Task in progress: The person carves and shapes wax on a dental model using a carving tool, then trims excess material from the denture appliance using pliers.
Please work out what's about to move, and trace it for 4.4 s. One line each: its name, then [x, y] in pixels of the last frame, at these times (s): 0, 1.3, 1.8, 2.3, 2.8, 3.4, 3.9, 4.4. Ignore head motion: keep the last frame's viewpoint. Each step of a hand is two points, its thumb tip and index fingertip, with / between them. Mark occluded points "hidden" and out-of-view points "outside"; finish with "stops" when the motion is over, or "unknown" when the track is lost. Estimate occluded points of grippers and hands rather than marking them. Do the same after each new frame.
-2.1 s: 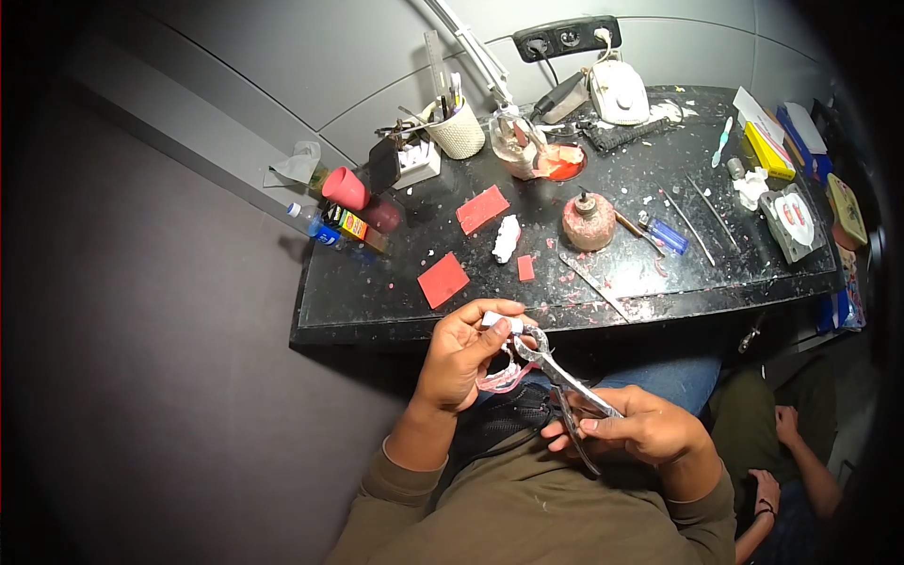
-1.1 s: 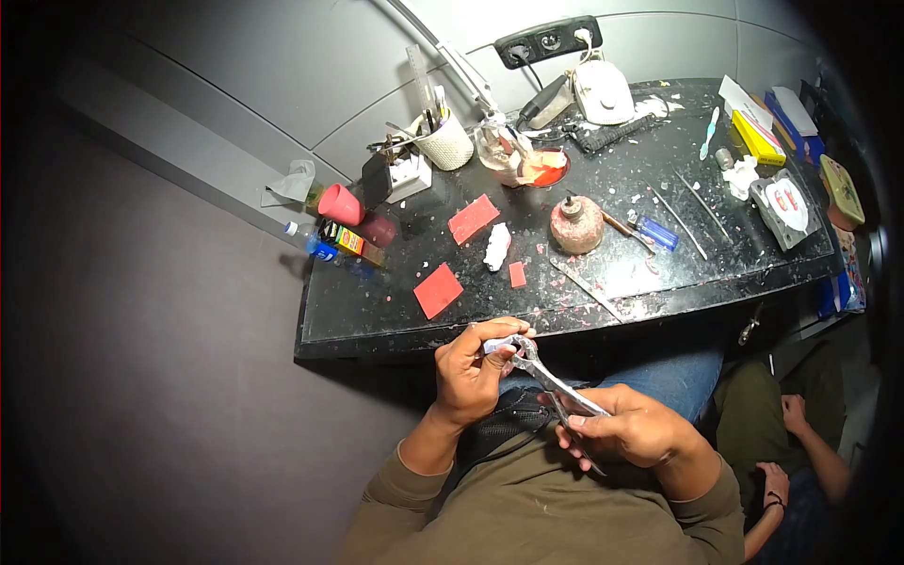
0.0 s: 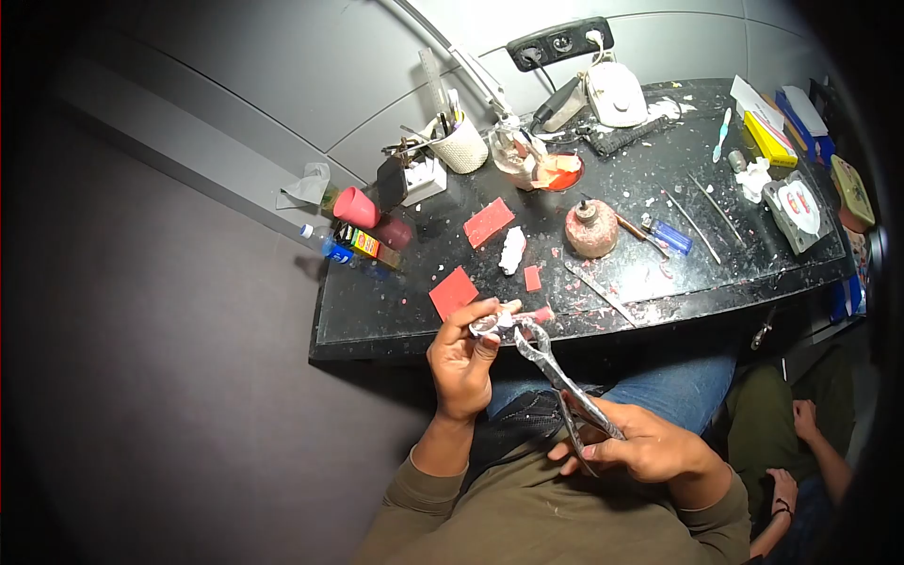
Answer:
metal pliers: [562, 381] [555, 390] [579, 380] [573, 393] [572, 398] [597, 375] [601, 319] [554, 282]
pink denture with sprues and plaster: [503, 325] [507, 345] [504, 347] [511, 373] [512, 382] [497, 353] [529, 379] [515, 351]
left hand: [496, 335]/[493, 304] [489, 349]/[506, 336] [488, 332]/[493, 314] [505, 342]/[515, 343] [513, 353]/[518, 352] [482, 311]/[497, 316] [534, 376]/[536, 324] [486, 367]/[523, 317]
right hand: [592, 455]/[556, 399] [588, 439]/[553, 439] [593, 433]/[571, 408] [599, 447]/[572, 398] [596, 439]/[568, 422] [622, 430]/[588, 404] [573, 387]/[577, 348] [531, 356]/[541, 337]

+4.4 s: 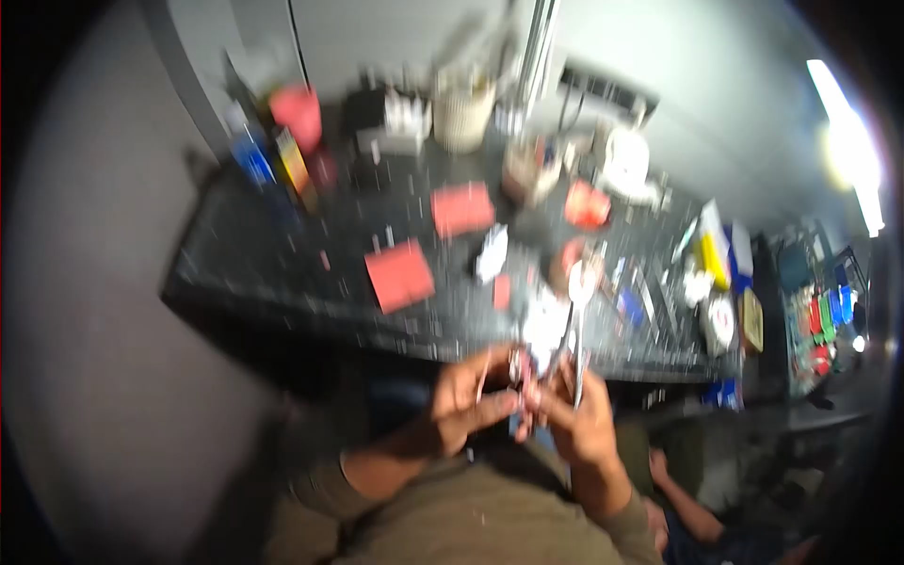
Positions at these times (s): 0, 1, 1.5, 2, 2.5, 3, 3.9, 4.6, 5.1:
metal pliers: [576, 325] [508, 362] [510, 369] [520, 369] [547, 370] [609, 313] [651, 332] [643, 323] [628, 324]
pink denture with sprues and plaster: [521, 384] [437, 326] [455, 345] [482, 321] [468, 287] [531, 364] [574, 390] [562, 375] [560, 365]
left hand: [515, 405]/[533, 350] [437, 329]/[441, 284] [440, 323]/[456, 292] [447, 316]/[484, 289] [493, 300]/[492, 274] [545, 381]/[553, 353] [544, 388]/[571, 360] [563, 396]/[568, 376] [554, 379]/[565, 361]
right hand: [533, 392]/[538, 373] [530, 408]/[507, 362] [542, 415]/[511, 359] [539, 412]/[533, 399] [563, 420]/[545, 370] [576, 377]/[590, 347] [590, 385]/[600, 362] [602, 362]/[609, 357] [594, 378]/[597, 355]

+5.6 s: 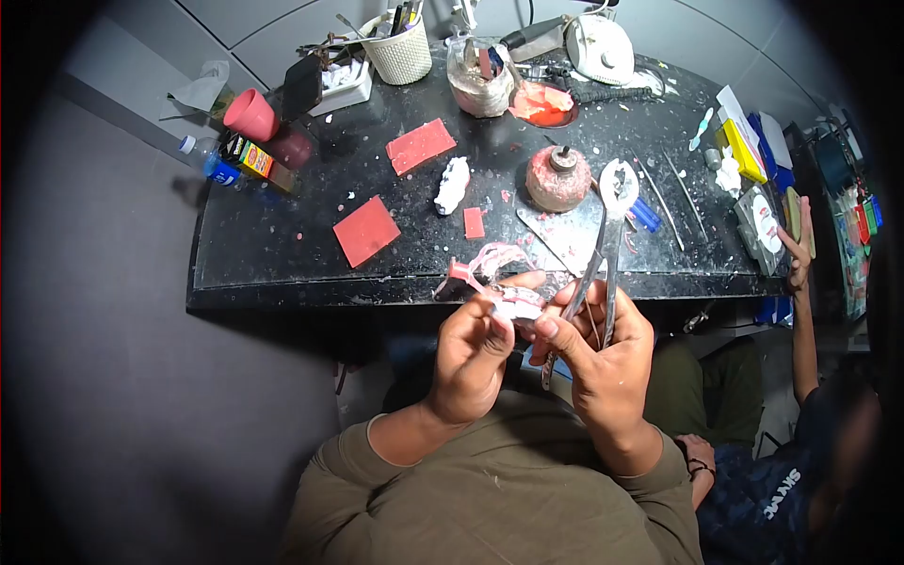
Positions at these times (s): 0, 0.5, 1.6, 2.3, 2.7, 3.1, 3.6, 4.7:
metal pliers: [609, 247] [666, 244] [615, 258] [623, 253] [645, 253] [629, 262] [625, 261] [653, 267]
pink denture with sprues and plaster: [503, 285] [469, 280] [495, 304] [527, 342] [535, 358] [530, 345] [531, 346] [551, 344]
left hand: [510, 324]/[526, 273] [424, 299]/[500, 264] [494, 304]/[498, 285] [522, 344]/[518, 329] [531, 371]/[527, 357] [527, 342]/[531, 323] [524, 336]/[531, 322] [522, 367]/[550, 311]
right hand: [546, 318]/[559, 295] [656, 354]/[636, 243] [590, 338]/[594, 269] [575, 346]/[594, 265] [571, 362]/[605, 268] [570, 358]/[600, 276] [573, 351]/[592, 278] [599, 355]/[614, 284]

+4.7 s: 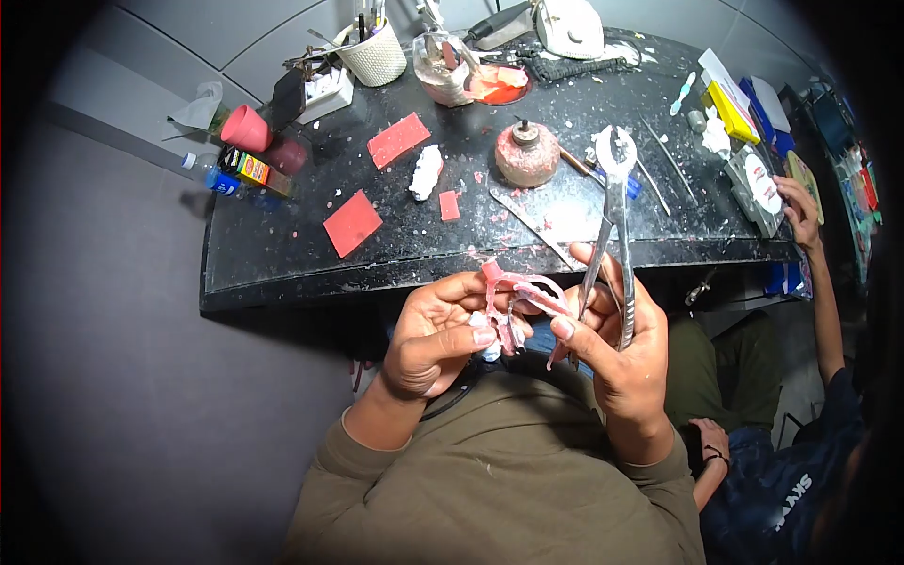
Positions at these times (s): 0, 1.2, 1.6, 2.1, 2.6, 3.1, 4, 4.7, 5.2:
metal pliers: [613, 223] [552, 261] [551, 260] [564, 250] [580, 246] [608, 236] [506, 334] [499, 341] [499, 342]
pink denture with sprues and plaster: [511, 311] [523, 346] [509, 338] [494, 344] [488, 334] [470, 326] [388, 249] [401, 260] [405, 261]
left hand: [482, 335]/[512, 279] [509, 363]/[522, 299] [502, 355]/[522, 298] [493, 358]/[516, 300] [499, 355]/[518, 300] [448, 322]/[514, 279] [387, 277]/[389, 236] [393, 277]/[391, 231] [403, 279]/[404, 238]
right hand: [559, 319]/[577, 247] [531, 362]/[531, 294] [529, 354]/[525, 303] [532, 363]/[536, 301] [544, 355]/[552, 293] [564, 336]/[573, 268] [538, 401]/[508, 337] [540, 403]/[504, 352] [541, 407]/[497, 369]

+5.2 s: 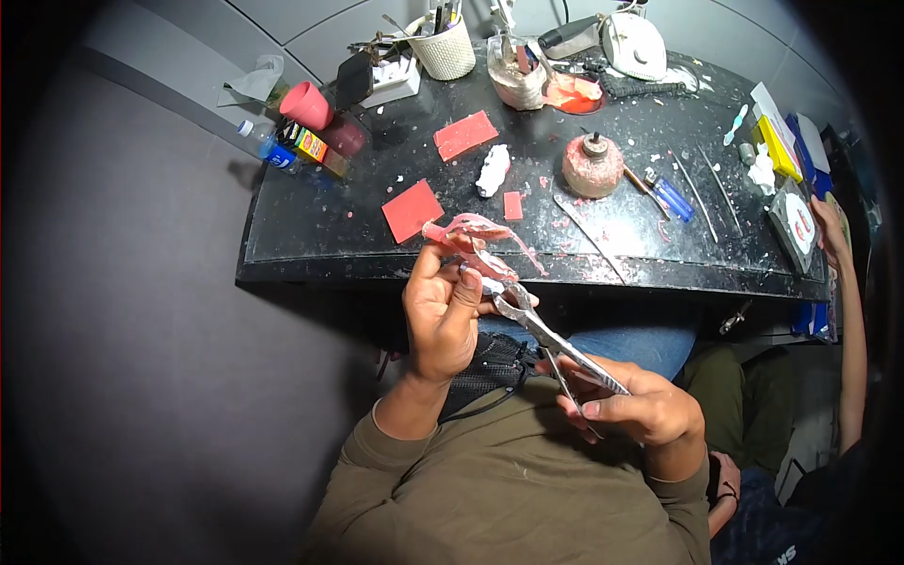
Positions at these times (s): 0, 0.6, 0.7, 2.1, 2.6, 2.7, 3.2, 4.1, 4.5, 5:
metal pliers: [554, 343] [541, 352] [542, 353] [525, 360] [519, 351] [518, 348] [520, 352] [669, 248] [595, 346] [522, 376]
pink denture with sprues and plaster: [476, 251] [472, 256] [473, 260] [422, 268] [420, 292] [422, 286] [418, 284] [556, 309] [502, 265] [466, 279]
left hand: [475, 268]/[475, 229] [459, 269]/[461, 232] [463, 271]/[464, 236] [445, 277]/[440, 252] [462, 292]/[455, 275] [463, 285]/[452, 271] [455, 288]/[445, 274] [513, 281]/[554, 317] [437, 253]/[479, 278] [394, 270]/[438, 272]
right hand: [587, 411]/[548, 370] [575, 436]/[531, 384] [581, 435]/[530, 385] [545, 441]/[516, 355] [538, 420]/[503, 366] [529, 410]/[499, 375] [528, 438]/[523, 418] [593, 338]/[610, 289] [605, 435]/[569, 353] [554, 448]/[516, 370]

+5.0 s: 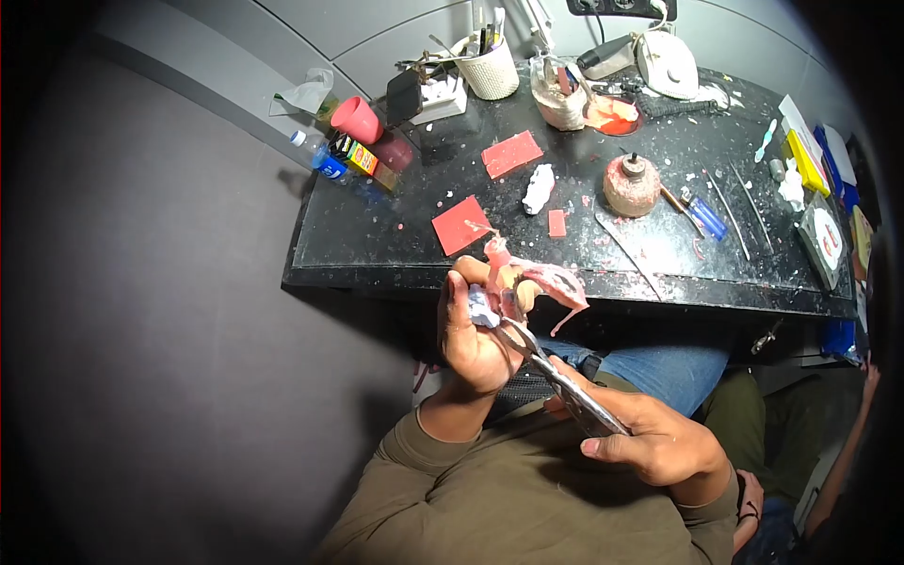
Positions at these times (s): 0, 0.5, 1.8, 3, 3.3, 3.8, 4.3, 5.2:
metal pliers: [561, 383] [554, 378] [566, 348] [584, 331] [580, 329] [584, 329] [571, 339] [575, 336]
pink denture with sprues and plaster: [514, 287] [519, 294] [539, 285] [482, 234] [481, 251] [489, 286] [469, 277] [470, 276]
left hand: [448, 276]/[489, 279] [447, 277]/[488, 293] [468, 247]/[521, 269] [497, 227]/[507, 219] [507, 250]/[509, 228] [471, 257]/[509, 233] [512, 278]/[495, 239] [504, 296]/[497, 241]
right hand: [587, 453]/[555, 377] [585, 450]/[552, 368] [599, 409]/[579, 376] [594, 391]/[573, 344] [588, 383]/[569, 337] [593, 384]/[579, 337] [582, 395]/[558, 358] [583, 388]/[564, 354]

